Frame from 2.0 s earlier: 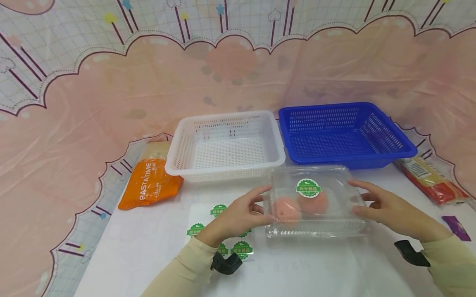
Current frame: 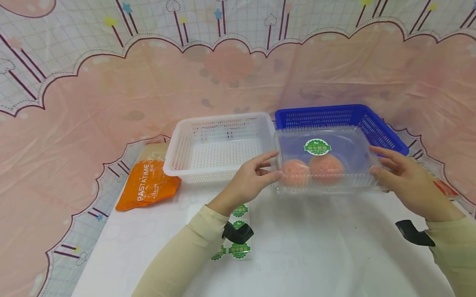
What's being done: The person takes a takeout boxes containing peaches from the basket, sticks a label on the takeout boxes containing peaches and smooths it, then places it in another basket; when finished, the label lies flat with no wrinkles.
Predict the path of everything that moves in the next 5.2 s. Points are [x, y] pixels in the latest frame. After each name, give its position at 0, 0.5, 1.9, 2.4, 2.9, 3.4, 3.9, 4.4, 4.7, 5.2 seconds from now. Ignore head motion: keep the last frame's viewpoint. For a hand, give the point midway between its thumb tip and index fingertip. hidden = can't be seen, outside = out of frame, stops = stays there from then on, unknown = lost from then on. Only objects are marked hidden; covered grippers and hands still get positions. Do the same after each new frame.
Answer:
clear labeled takeout box with two peaches: [326, 160] [328, 152] [334, 130] [339, 124] [337, 123] [333, 128] [328, 130] [327, 133] stops
left hand: [276, 162] [279, 156] [286, 140] [291, 157] [291, 159] [290, 158] stops
right hand: [365, 157] [367, 149] [375, 124] [378, 117] [372, 116] [365, 120] [357, 120] [353, 120] [352, 121] [349, 124]

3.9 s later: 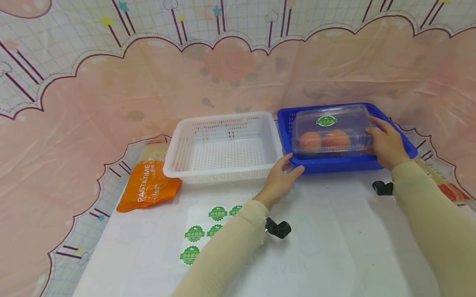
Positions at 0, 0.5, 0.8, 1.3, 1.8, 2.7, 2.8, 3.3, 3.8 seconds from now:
right hand: [363, 120] [359, 120] [358, 120] [355, 124] stops

